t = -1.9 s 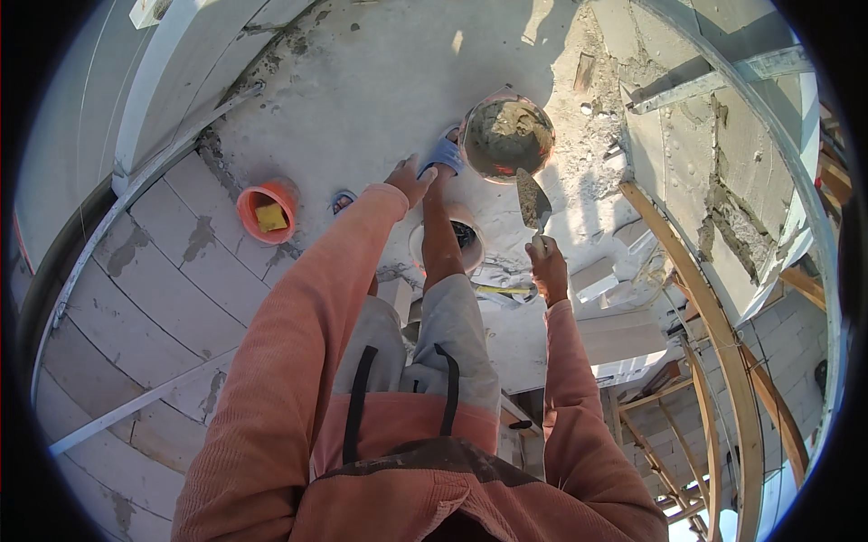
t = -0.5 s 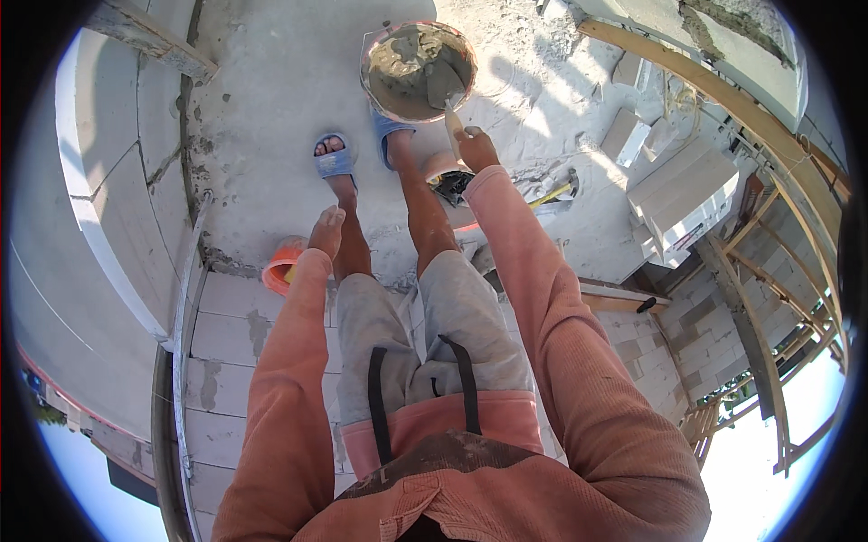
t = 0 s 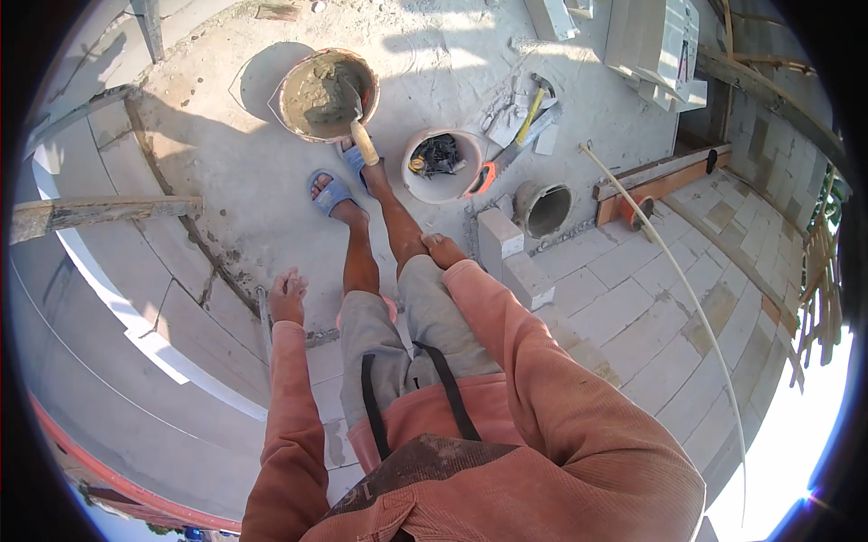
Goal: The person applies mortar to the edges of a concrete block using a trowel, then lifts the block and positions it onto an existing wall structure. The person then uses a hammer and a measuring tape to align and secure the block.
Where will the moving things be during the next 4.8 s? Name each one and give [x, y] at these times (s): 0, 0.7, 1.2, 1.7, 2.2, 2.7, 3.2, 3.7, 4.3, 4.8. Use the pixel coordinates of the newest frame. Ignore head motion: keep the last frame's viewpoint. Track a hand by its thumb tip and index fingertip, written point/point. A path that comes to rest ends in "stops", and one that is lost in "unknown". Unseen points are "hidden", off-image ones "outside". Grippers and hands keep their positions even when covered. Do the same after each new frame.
orange mortar bucket: [328, 96] [328, 96] [328, 96] [328, 96] [328, 96] [336, 96] [347, 84] [317, 169] [287, 354] [303, 396]
trowel with wooden handle: [355, 117] [355, 117] [355, 117] [355, 117] [355, 117] [357, 106] [366, 116] [356, 143] [317, 304] [302, 346]
left hand: [299, 268]/[297, 258] [367, 298]/[336, 279] [367, 278]/[350, 266] [364, 265]/[353, 247] [309, 184]/[286, 182] [303, 123]/[302, 116] [318, 92]/[321, 100] [295, 185]/[298, 181] [298, 365]/[298, 339] [320, 403]/[320, 380]
right hand: [426, 230]/[428, 233] [446, 277]/[440, 278] [489, 255]/[479, 254] [500, 254]/[494, 263] [390, 163]/[398, 160] [352, 139]/[364, 123] [388, 144]/[386, 122] [382, 158]/[387, 140] [336, 309]/[321, 291] [315, 361]/[304, 343]

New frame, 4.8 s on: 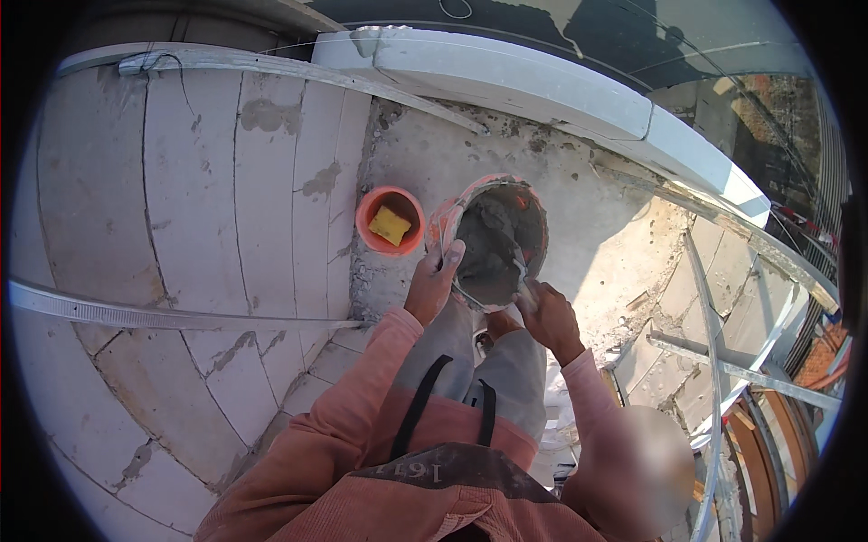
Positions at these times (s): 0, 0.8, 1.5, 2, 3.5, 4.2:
orange mortar bucket: [488, 243] [464, 198] [407, 239] [394, 284] [415, 284] [415, 246]
trowel with wooden handle: [513, 257] [501, 200] [427, 188] [363, 86] [426, 234] [427, 271]
left hand: [453, 242]/[456, 236] [418, 223]/[428, 222] [365, 272]/[378, 264] [356, 308]/[367, 301] [399, 318]/[403, 312] [395, 290]/[399, 287]
right hand: [519, 295]/[527, 279] [534, 230]/[535, 226] [432, 212]/[423, 196] [360, 117]/[372, 102] [446, 267]/[454, 256] [451, 278]/[461, 285]

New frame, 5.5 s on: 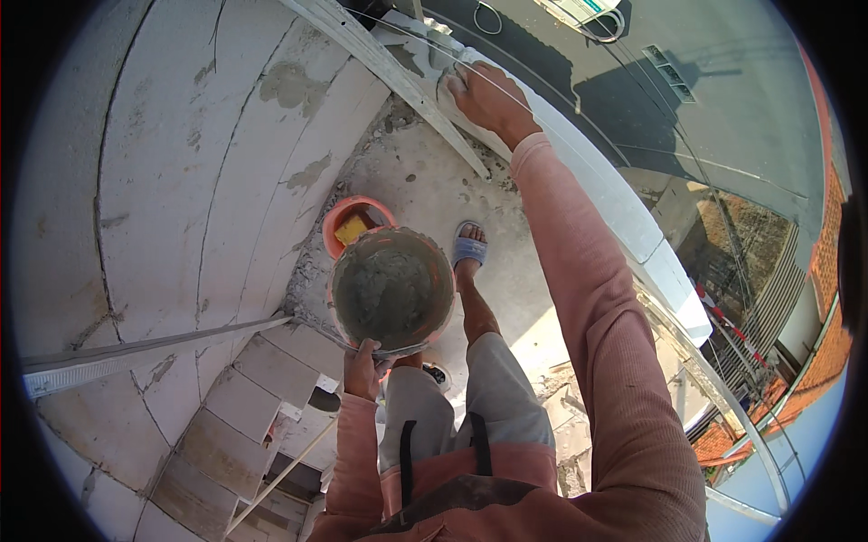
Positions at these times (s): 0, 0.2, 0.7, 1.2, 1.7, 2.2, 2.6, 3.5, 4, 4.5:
orange mortar bucket: [392, 291] [402, 299] [412, 288] [417, 282] [435, 259] [445, 257] [436, 245] [423, 276] [425, 265] [457, 253]
trowel with wooden handle: [441, 57] [437, 47] [452, 62] [484, 100] [484, 247] [471, 289] [520, 208] [461, 82] [535, 133] [488, 252]
left hand: [376, 337]/[377, 333] [385, 346]/[385, 342] [394, 337]/[393, 333] [398, 327]/[400, 327] [403, 308]/[399, 290] [413, 299]/[408, 285] [412, 292]/[408, 282] [402, 323]/[392, 308] [404, 311]/[393, 296] [418, 294]/[414, 276]
right hand: [458, 81]/[466, 79] [441, 68]/[450, 63] [469, 89]/[473, 78] [501, 130]/[504, 120] [503, 282]/[511, 277] [511, 312]/[507, 322] [556, 249]/[529, 253] [471, 108]/[481, 104] [533, 182]/[541, 169] [494, 279]/[503, 283]

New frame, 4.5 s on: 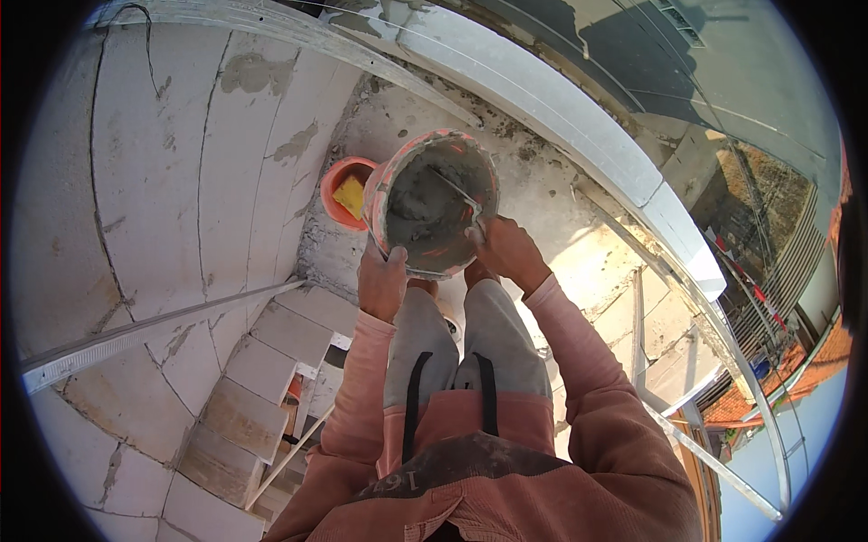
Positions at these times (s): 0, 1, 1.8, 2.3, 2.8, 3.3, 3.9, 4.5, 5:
orange mortar bucket: [433, 203] [395, 177] [386, 192] [389, 193] [393, 195] [398, 195] [432, 195] [456, 185] [423, 182]
trowel with wooden handle: [467, 201] [464, 52] [535, 82] [471, 93] [526, 90] [587, 113] [457, 206] [531, 206] [578, 118]
left hand: [395, 247]/[393, 230] [357, 213]/[360, 208] [348, 224]/[351, 217] [350, 225]/[349, 217] [356, 227]/[354, 215] [362, 228]/[356, 204] [383, 224]/[382, 198] [407, 211]/[410, 194] [380, 209]/[377, 189]
right hand: [473, 227]/[485, 231] [459, 94]/[469, 92] [521, 129]/[532, 122] [482, 151]/[495, 133] [512, 139]/[528, 125] [571, 144]/[580, 145] [446, 236]/[459, 243] [533, 253]/[512, 243] [573, 167]/[580, 160]

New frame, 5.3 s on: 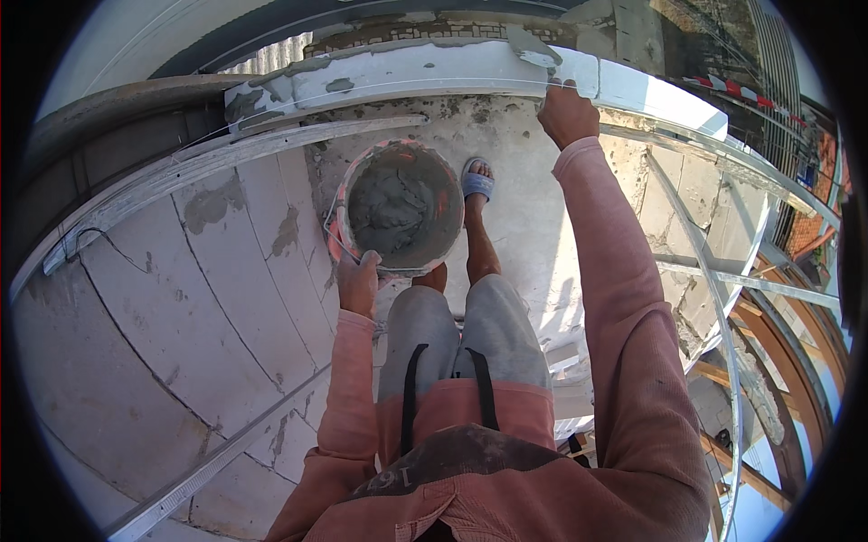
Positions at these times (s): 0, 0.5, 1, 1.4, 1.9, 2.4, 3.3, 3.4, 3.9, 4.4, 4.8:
orange mortar bucket: [399, 207] [409, 203] [438, 203] [435, 191] [415, 200] [413, 213] [429, 214] [427, 216] [404, 213] [413, 251] [403, 263]
trowel with wooden handle: [542, 60] [532, 179] [469, 205] [497, 198] [540, 77] [572, 71] [451, 209] [453, 212] [525, 150] [532, 97] [493, 96]
left hand: [376, 251]/[365, 235] [379, 244]/[372, 232] [405, 240]/[401, 217] [405, 230]/[403, 220] [388, 240]/[383, 229] [389, 252]/[383, 240] [403, 258]/[389, 238] [402, 258]/[388, 238] [397, 263]/[387, 252] [400, 294]/[390, 284] [392, 305]/[383, 293]
right hand: [549, 99]/[552, 96] [537, 215]/[540, 211] [480, 235]/[486, 240] [525, 233]/[505, 240] [546, 122]/[556, 110] [577, 111]/[582, 104] [461, 240]/[469, 235] [466, 242]/[472, 239] [530, 194]/[515, 188] [513, 128]/[527, 121] [476, 129]/[491, 117]

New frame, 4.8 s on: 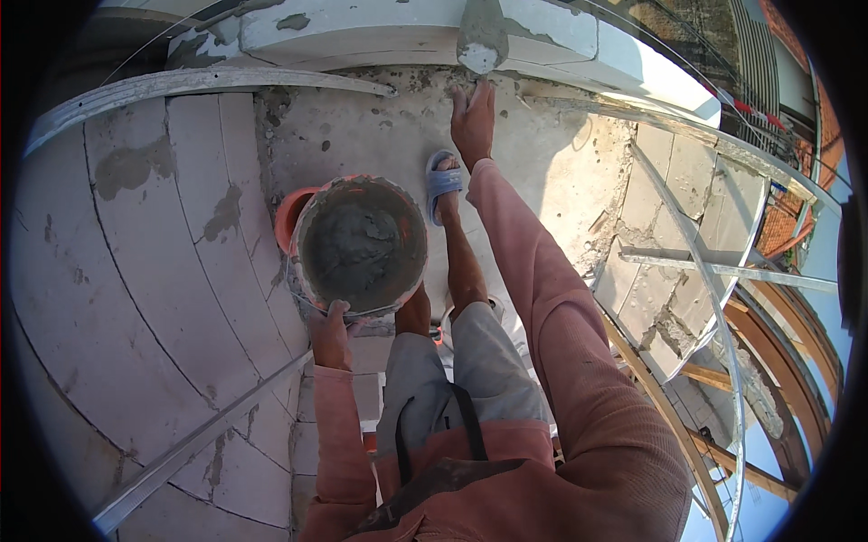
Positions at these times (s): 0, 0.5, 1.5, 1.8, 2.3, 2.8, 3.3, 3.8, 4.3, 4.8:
orange mortar bucket: [359, 247] [352, 245] [345, 216] [341, 232] [345, 248] [346, 246] [376, 214] [375, 210] [393, 238] [393, 226]
trowel with wooden handle: [480, 49] [450, 184] [451, 120] [453, 55] [375, 46] [425, 204] [424, 224] [392, 59] [343, 53] [392, 59]
left hand: [345, 299]/[335, 285] [338, 298]/[327, 285] [331, 272]/[322, 259] [324, 287]/[315, 276] [332, 299]/[324, 289] [331, 300]/[321, 285] [353, 271]/[349, 258] [367, 266]/[358, 256] [394, 292]/[381, 283] [391, 284]/[377, 273]
right hand: [456, 84]/[476, 73] [458, 230]/[465, 211] [469, 175]/[447, 172] [439, 97]/[455, 88] [379, 85]/[392, 68] [453, 247]/[455, 231] [444, 250]/[448, 255] [416, 110]/[413, 89] [391, 68]/[382, 45] [436, 77]/[429, 54]

